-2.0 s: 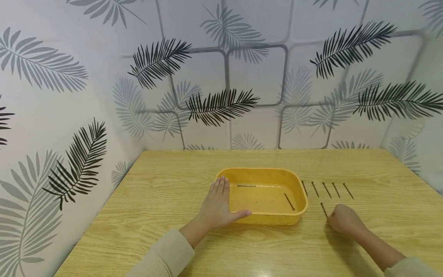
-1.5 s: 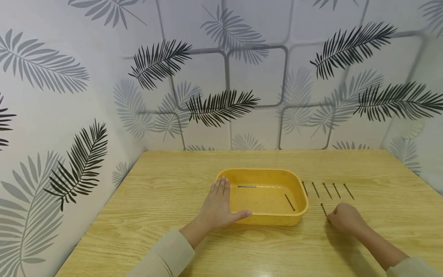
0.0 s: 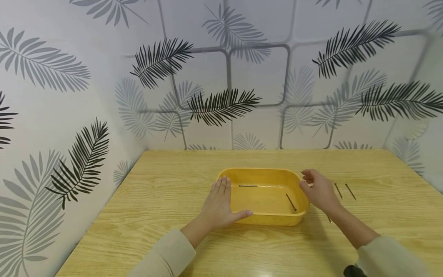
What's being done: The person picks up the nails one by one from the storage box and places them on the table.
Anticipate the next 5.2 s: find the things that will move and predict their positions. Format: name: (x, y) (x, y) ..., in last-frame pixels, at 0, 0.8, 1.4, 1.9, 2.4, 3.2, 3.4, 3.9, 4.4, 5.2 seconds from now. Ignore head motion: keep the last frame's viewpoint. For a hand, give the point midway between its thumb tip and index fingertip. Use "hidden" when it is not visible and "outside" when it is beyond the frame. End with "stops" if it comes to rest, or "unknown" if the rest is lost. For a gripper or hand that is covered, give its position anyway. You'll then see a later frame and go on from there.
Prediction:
right hand: (295, 175) (282, 172) (269, 175) (261, 177) (253, 181) (251, 184) (251, 185) (251, 188) (255, 188) (255, 189)

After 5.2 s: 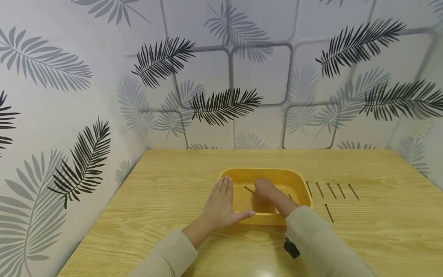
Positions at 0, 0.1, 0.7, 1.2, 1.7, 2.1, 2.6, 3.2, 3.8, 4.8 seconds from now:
long dark metal nail: (251, 191) (250, 190) (249, 187) (253, 181) (261, 178) (266, 174) (272, 170) (281, 167) (290, 165) (307, 170)
right hand: (256, 189) (257, 189) (258, 187) (261, 184) (262, 182) (265, 179) (272, 176) (281, 172) (289, 170) (304, 173)

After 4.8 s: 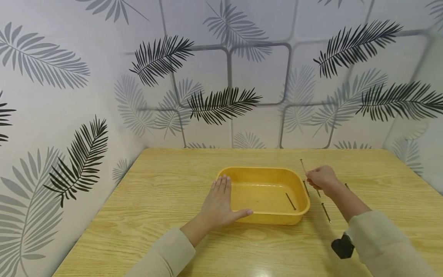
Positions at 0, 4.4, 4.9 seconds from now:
long dark metal nail: (305, 168) hidden (339, 212)

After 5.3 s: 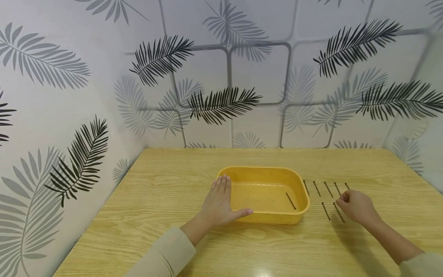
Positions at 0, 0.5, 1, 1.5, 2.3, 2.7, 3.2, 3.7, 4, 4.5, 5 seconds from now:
long dark metal nail: (291, 201) (291, 201) (291, 201) (291, 201) (291, 201) hidden hidden hidden (275, 197) (270, 201) (273, 202)
right hand: (333, 199) (319, 186) (304, 180) (288, 178) (282, 188) unknown

